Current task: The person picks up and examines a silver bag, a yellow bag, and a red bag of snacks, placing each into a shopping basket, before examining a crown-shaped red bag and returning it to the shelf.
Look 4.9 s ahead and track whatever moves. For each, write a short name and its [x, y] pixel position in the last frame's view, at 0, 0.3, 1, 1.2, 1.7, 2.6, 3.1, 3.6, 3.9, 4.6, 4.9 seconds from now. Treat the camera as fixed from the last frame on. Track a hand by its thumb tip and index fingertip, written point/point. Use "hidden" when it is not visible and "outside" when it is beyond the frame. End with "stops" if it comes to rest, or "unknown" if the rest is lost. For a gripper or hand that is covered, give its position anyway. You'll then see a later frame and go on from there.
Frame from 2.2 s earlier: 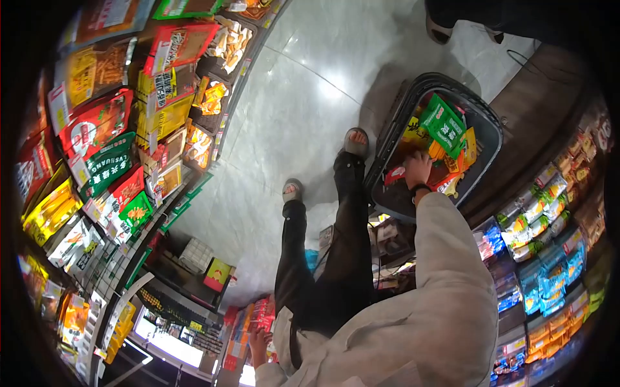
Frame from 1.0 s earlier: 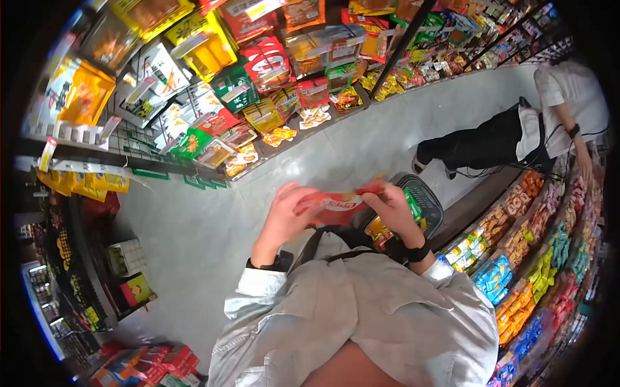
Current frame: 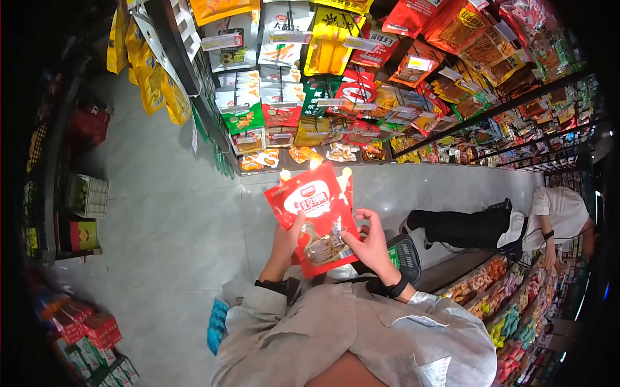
red snack bag with white oval label: [315, 219] [322, 213] [470, 182] [461, 176] [433, 163] [346, 189] [349, 185] [379, 155] [377, 144] [356, 126] [353, 119]
crown-shaped red snack bag: [339, 184] [344, 176] [391, 199] [414, 223] [431, 230] [352, 252] [338, 242] [368, 196] [370, 180] [353, 150] [357, 141]
left hand: [301, 215]/[303, 214] [305, 206]/[309, 207] [383, 181]/[386, 183] [409, 192]/[412, 195] [429, 189]/[433, 190] [342, 221]/[353, 224] [328, 206]/[336, 209] [361, 168]/[365, 173] [362, 155]/[363, 161] [352, 133]/[349, 138] [357, 125]/[350, 123]
right hand: [345, 234]/[360, 211] [344, 234]/[350, 214] [462, 200]/[466, 196] [456, 194]/[459, 190] [436, 201]/[442, 189] [376, 217]/[377, 203] [368, 225]/[376, 219] [393, 184]/[392, 182] [396, 153]/[393, 152] [370, 134]/[370, 135] [367, 123]/[368, 124]

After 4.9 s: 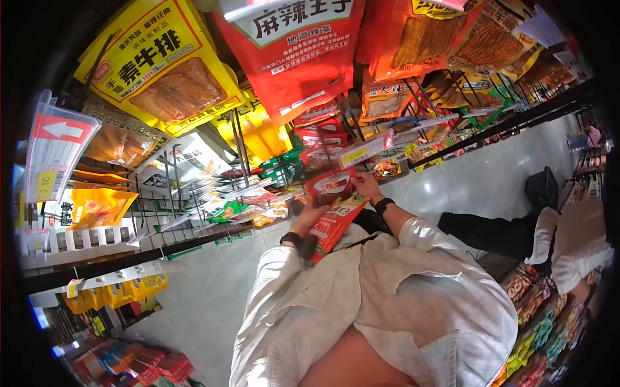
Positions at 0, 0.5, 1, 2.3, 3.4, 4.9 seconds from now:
red snack bag with white oval label: [329, 187] [329, 188] [333, 184] hidden hidden [328, 157]
crown-shaped red snack bag: [334, 223] [335, 223] [335, 218] [328, 210] [328, 206] [322, 269]
left hand: [329, 206]/[325, 198] [330, 207]/[321, 204] [331, 200]/[319, 196] [323, 192]/[318, 188] [314, 180]/[316, 184] [302, 264]/[308, 262]
right hand: [350, 180]/[353, 179] [351, 181]/[352, 180] [351, 174]/[352, 174] [349, 168]/[349, 165] [346, 157]/[346, 162] [338, 260]/[333, 267]

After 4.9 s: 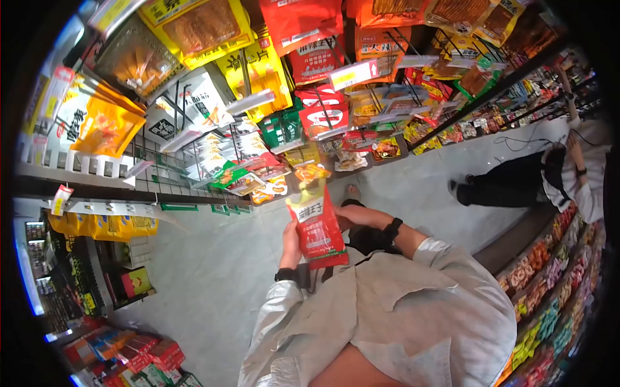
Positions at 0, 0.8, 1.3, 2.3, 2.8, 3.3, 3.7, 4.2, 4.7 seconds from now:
crown-shaped red snack bag: [317, 223] [344, 225] [355, 217] [373, 212] [359, 234] [377, 226] [383, 233] [388, 237] [383, 240]
left hand: [296, 220]/[303, 218] [319, 232]/[322, 220] [335, 245]/[337, 234] [350, 243]/[344, 226] [359, 272]/[348, 233] [379, 266]/[372, 234] [387, 260]/[382, 242] [391, 261]/[384, 243] [363, 252]/[367, 246]
right hand: [333, 208]/[327, 220] [365, 245]/[358, 235] [376, 238]/[368, 230] [388, 238]/[383, 229] [355, 280]/[360, 260] [380, 284]/[387, 254] [406, 257]/[406, 232] [407, 251]/[408, 229] [397, 263]/[405, 243]

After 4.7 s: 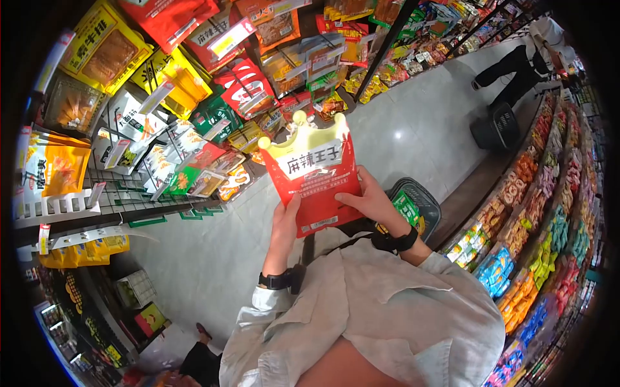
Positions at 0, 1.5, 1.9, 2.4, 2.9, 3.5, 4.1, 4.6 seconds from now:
crown-shaped red snack bag: [314, 176] [319, 159] [314, 168] [325, 165] [326, 147] [301, 161] [299, 167] [305, 160]
left hand: [295, 194]/[303, 189] [310, 181]/[312, 175] [305, 188]/[310, 182] [311, 185]/[316, 177] [310, 183]/[313, 172] [296, 202]/[295, 190] [286, 206]/[287, 196] [289, 197]/[292, 191]
right hand: [338, 196]/[342, 173] [345, 167]/[345, 149] [340, 178]/[342, 160] [348, 181]/[353, 164] [350, 166]/[351, 146] [330, 175]/[325, 165] [323, 189]/[321, 176] [328, 184]/[327, 169]

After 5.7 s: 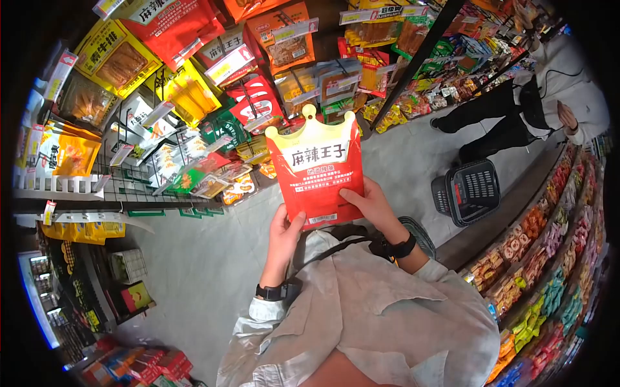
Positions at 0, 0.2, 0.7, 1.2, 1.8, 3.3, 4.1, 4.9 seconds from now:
crown-shaped red snack bag: [319, 171] [315, 171] [310, 171] [300, 168] [291, 179] [293, 177] stops
left hand: [303, 212]/[303, 202] [297, 213]/[298, 201] [295, 220]/[291, 201] [288, 216]/[281, 196] [312, 222]/[288, 177] [266, 214]/[280, 198] [262, 213]/[278, 200] [259, 214]/[275, 197]
right hand: [343, 191]/[340, 178] [339, 193]/[336, 181] [338, 197]/[332, 183] [324, 198]/[322, 178] [305, 230]/[304, 186] [331, 201]/[332, 188] [333, 207]/[331, 191] [334, 202]/[328, 188]

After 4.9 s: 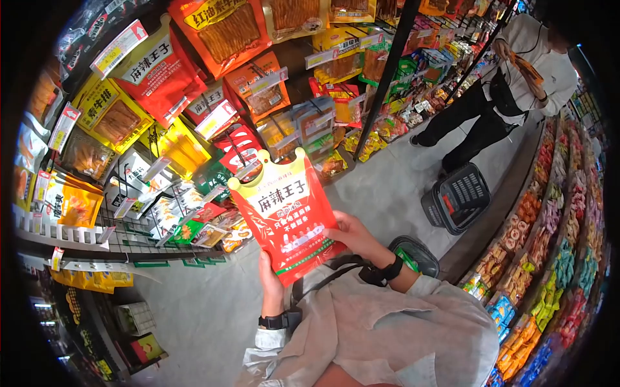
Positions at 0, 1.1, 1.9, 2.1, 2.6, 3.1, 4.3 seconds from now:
crown-shaped red snack bag: [289, 218] [288, 212] [297, 219] [313, 224] [312, 221] [307, 219] [314, 219]
left hand: [259, 252]/[272, 235] [261, 248]/[274, 234] [267, 248]/[275, 238] [277, 247]/[287, 237] [274, 244]/[288, 237] [273, 245]/[285, 236] [283, 243]/[293, 235]
right hand: [325, 232]/[318, 220] [326, 229]/[321, 216] [331, 225]/[325, 211] [340, 207]/[333, 198] [341, 202]/[331, 197] [335, 209]/[325, 200] [342, 207]/[332, 206]

